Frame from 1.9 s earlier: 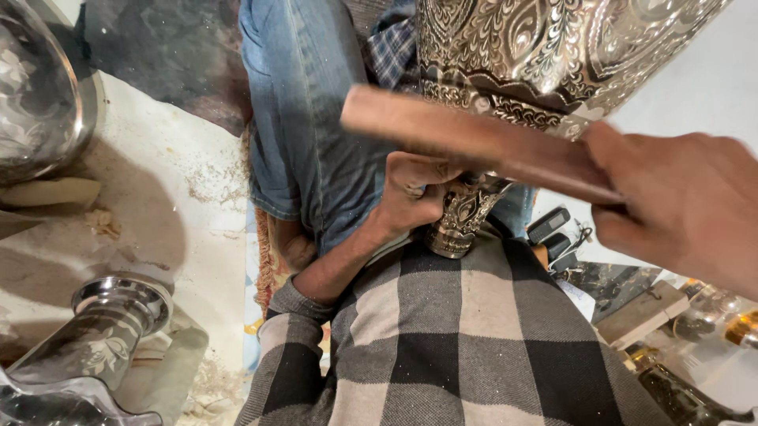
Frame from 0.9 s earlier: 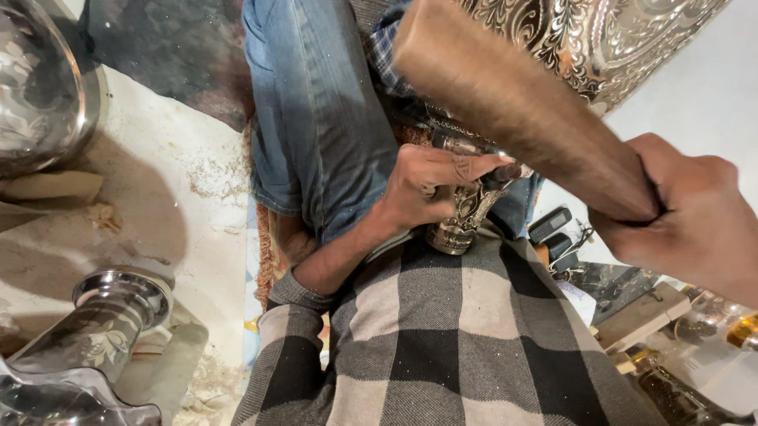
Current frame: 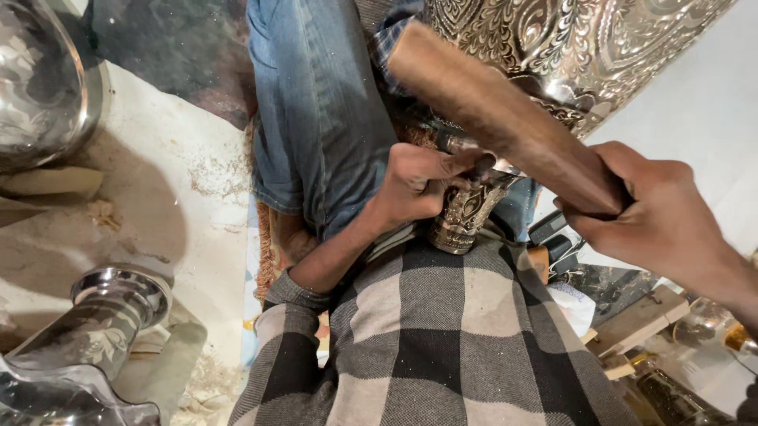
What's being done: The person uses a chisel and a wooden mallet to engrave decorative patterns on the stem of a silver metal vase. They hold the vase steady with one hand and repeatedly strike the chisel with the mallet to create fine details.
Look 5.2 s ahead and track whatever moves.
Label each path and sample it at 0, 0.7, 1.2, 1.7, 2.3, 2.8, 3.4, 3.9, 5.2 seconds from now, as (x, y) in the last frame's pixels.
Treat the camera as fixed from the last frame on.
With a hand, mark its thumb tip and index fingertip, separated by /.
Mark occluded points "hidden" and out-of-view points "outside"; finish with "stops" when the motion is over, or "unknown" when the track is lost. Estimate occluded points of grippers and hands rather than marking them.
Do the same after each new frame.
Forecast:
wooden mallet stick: (512, 123) (581, 107) (524, 157) (526, 154) (528, 166) (542, 163) (565, 175) (576, 163) (522, 171)
small metal chisel: (481, 164) (500, 174) hidden hidden hidden hidden hidden (513, 184) hidden
left hand: (445, 175)/(477, 149) (451, 183)/(495, 161) (455, 189)/(489, 170) (452, 188)/(489, 168) (458, 182)/(488, 172) (455, 189)/(490, 169) (452, 184)/(484, 173) (473, 175)/(516, 175) (445, 174)/(471, 166)
right hand: (574, 223)/(575, 178) (604, 226)/(615, 185) (622, 230)/(624, 185) (625, 241)/(634, 196) (641, 236)/(643, 207) (628, 225)/(637, 185) (614, 242)/(637, 190) (607, 236)/(624, 214) (597, 239)/(601, 204)

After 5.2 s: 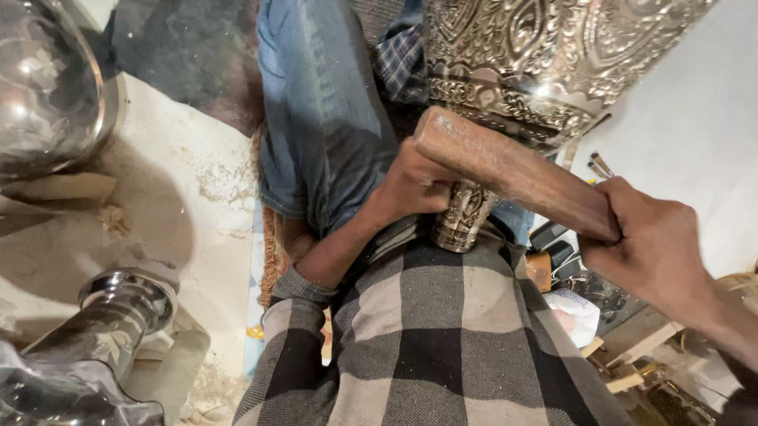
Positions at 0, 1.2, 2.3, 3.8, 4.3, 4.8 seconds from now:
wooden mallet stick: (521, 178) (495, 151) (460, 164) (506, 187) (516, 163) (507, 171)
small metal chisel: hidden (419, 143) hidden hidden (507, 139) (498, 140)
ornate engraved silver vase: (527, 69) (459, 66) (444, 54) (436, 53) (458, 57) (428, 64)
left hand: (446, 180)/(471, 172) (421, 148)/(430, 128) (394, 144)/(397, 142) (405, 159)/(404, 145) (480, 140)/(527, 123) (470, 137)/(502, 130)
right hand: (597, 243)/(600, 208) (469, 199)/(486, 195) (550, 201)/(567, 174) (534, 183)/(561, 185) (463, 196)/(476, 179) (457, 212)/(475, 192)

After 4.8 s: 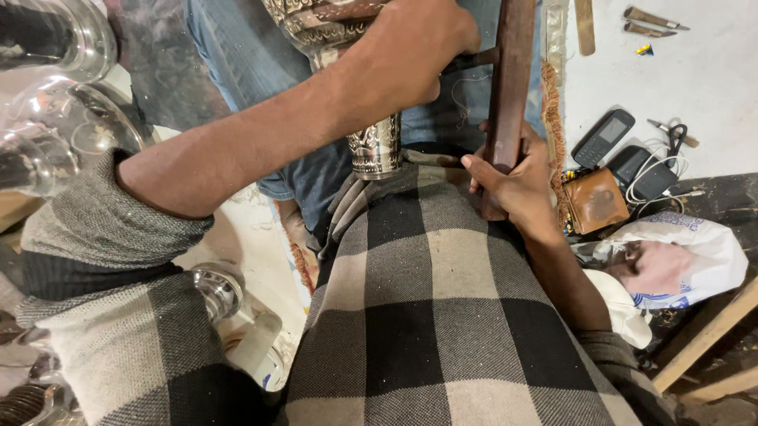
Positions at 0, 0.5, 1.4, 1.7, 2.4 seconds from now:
wooden mallet stick: (510, 92) (520, 84) (514, 75) (539, 76) (528, 52)
small metal chisel: (467, 60) (469, 57) (465, 71) (464, 75) (469, 85)
ornate engraved silver vase: (349, 18) (350, 10) outside outside outside
left hand: (433, 71)/(465, 47) (439, 71)/(455, 47) (429, 82)/(449, 63) (428, 84)/(450, 65) (425, 80)/(446, 75)
right hand: (465, 159)/(482, 130) (476, 160)/(491, 128) (464, 147)/(482, 119) (474, 134)/(497, 107) (454, 117)/(472, 107)

